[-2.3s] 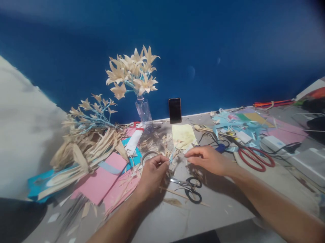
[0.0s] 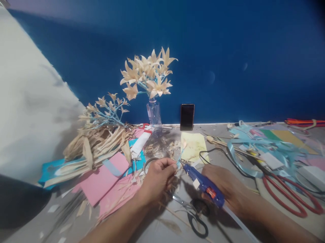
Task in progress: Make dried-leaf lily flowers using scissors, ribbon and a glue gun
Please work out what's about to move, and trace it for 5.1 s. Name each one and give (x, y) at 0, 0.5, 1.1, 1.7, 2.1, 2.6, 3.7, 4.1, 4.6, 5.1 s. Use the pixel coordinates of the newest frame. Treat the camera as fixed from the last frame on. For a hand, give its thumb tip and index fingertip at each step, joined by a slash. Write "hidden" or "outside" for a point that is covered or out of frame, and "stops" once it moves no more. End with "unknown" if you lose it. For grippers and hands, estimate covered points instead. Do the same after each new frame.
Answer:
dried-leaf lily with blue ribbon stem: (182, 151) (182, 153) (182, 155) (182, 157) (183, 159) (181, 158) (196, 168) (201, 167) (201, 168) (204, 169)
blue hot glue gun: (204, 185) (205, 186) (205, 184) (207, 181) (210, 186) (214, 170) (250, 194) stops
left hand: (180, 165)/(175, 169) (180, 165)/(175, 170) (181, 165)/(174, 170) (182, 166)/(174, 171) (184, 167)/(175, 172) (182, 166)/(173, 170) (190, 182)/(185, 184) (192, 194)/(189, 186) (189, 184)/(186, 185) (184, 179)/(185, 187)
right hand: (202, 191)/(206, 193) (203, 193)/(207, 194) (204, 192)/(209, 194) (204, 191)/(210, 192) (204, 192)/(210, 191) (215, 174)/(217, 176) (192, 170)/(195, 173) (195, 168)/(201, 174) (195, 171)/(202, 179) (197, 172)/(199, 177)

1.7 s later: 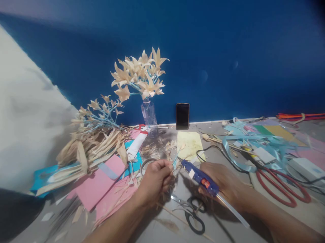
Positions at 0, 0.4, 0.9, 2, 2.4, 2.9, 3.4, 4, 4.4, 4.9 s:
dried-leaf lily with blue ribbon stem: (177, 157) (178, 159) (176, 157) (191, 167) (195, 165) (196, 166) (198, 167) (202, 175) (200, 170) (202, 171)
blue hot glue gun: (201, 180) (203, 183) (208, 167) (238, 190) stops
left hand: (178, 165)/(170, 171) (179, 167)/(171, 172) (177, 166)/(169, 170) (185, 181)/(180, 184) (188, 193)/(185, 185) (185, 183)/(181, 184) (179, 178)/(180, 186) (194, 198)/(186, 198) (177, 181)/(178, 189) (192, 191)/(184, 191)
right hand: (200, 189)/(206, 190) (200, 190)/(206, 189) (210, 172)/(213, 173) (186, 169)/(190, 171) (190, 167)/(196, 173) (190, 170)/(197, 177) (192, 171)/(194, 176) (195, 187)/(196, 192) (193, 181)/(194, 177) (198, 182)/(199, 181)

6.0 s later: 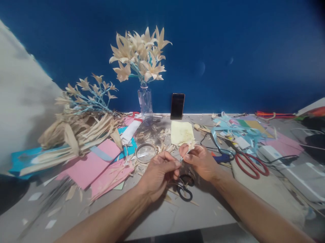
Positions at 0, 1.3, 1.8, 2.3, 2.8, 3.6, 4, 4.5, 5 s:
dried-leaf lily with blue ribbon stem: (188, 148) (170, 148) (175, 151) (175, 144) (166, 139) (171, 147) (170, 144) (187, 144) (169, 135)
left hand: (182, 163)/(174, 163) (177, 159)/(176, 158) (181, 160)/(179, 157) (180, 160)/(174, 162) (179, 158)/(174, 159) (179, 165)/(176, 167) (175, 154)/(170, 159) (184, 164)/(177, 166) (174, 153)/(170, 157)
right hand: (184, 158)/(185, 159) (177, 162)/(178, 163) (174, 165)/(175, 168) (174, 171)/(175, 175) (175, 175)/(174, 176) (177, 179)/(175, 186) (177, 158)/(178, 164) (179, 161)/(181, 162) (184, 150)/(187, 156)

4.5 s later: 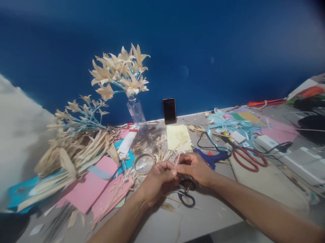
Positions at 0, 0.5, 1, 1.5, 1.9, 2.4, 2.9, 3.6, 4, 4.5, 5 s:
dried-leaf lily with blue ribbon stem: (181, 151) (162, 145) (170, 153) (181, 152) (176, 150) (173, 151) (172, 152) (172, 151) (165, 156) (158, 153) (157, 151)
left hand: (179, 172)/(174, 174) (168, 162)/(165, 167) (173, 165)/(170, 170) (178, 169)/(177, 175) (183, 177)/(182, 182) (183, 175)/(177, 177) (183, 176)/(175, 178) (174, 170)/(175, 164) (175, 169)/(175, 172) (168, 164)/(162, 170) (170, 161)/(167, 169)
right hand: (174, 169)/(178, 169) (178, 156)/(183, 162) (177, 161)/(176, 167) (175, 169)/(177, 170) (176, 166)/(178, 173) (174, 170)/(178, 176) (173, 170)/(173, 176) (173, 168)/(175, 177) (173, 170)/(183, 178) (171, 185)/(173, 182) (173, 178)/(174, 179)

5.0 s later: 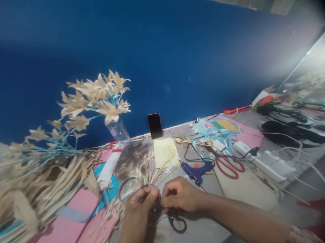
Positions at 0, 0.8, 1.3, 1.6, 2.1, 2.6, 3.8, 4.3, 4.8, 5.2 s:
dried-leaf lily with blue ribbon stem: (144, 177) (115, 181) (145, 190) (148, 192) (146, 196) (146, 187) (146, 197) (149, 195) (151, 193) (145, 194)
left hand: (158, 188)/(156, 196) (135, 190)/(129, 196) (148, 201)/(149, 204) (147, 210)/(143, 201) (144, 209)/(146, 214) (144, 198)/(144, 209) (144, 212)/(144, 215) (151, 220)/(145, 211) (147, 232)/(149, 227) (146, 224)/(142, 232)
right hand: (162, 206)/(164, 206) (167, 179)/(171, 189) (160, 181)/(166, 191) (150, 208)/(152, 206) (138, 210)/(147, 208) (145, 197)/(144, 205) (141, 202)/(150, 206) (143, 203)/(149, 208) (143, 221)/(148, 220) (144, 221)/(149, 212)

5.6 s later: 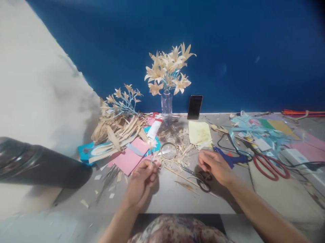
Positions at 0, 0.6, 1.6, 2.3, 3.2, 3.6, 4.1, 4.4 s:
dried-leaf lily with blue ribbon stem: (151, 147) (145, 145) (155, 138) (157, 137) hidden hidden hidden hidden
roll of white tape: (168, 151) (166, 149) (175, 153) (172, 147) (174, 153) (160, 147) (163, 149) (160, 149)
left hand: (155, 164)/(152, 171) (148, 160)/(147, 163) (164, 148)/(162, 152) (155, 144)/(153, 146) (161, 143)/(156, 148) (150, 138)/(148, 143) (155, 141)/(153, 144) (152, 142)/(151, 145)
right hand: (198, 153)/(203, 166) (165, 158)/(167, 156) (184, 158)/(187, 165) (197, 175)/(194, 178) (185, 177)/(188, 184) (212, 170)/(213, 182) (201, 175)/(202, 178) (222, 160)/(223, 166)

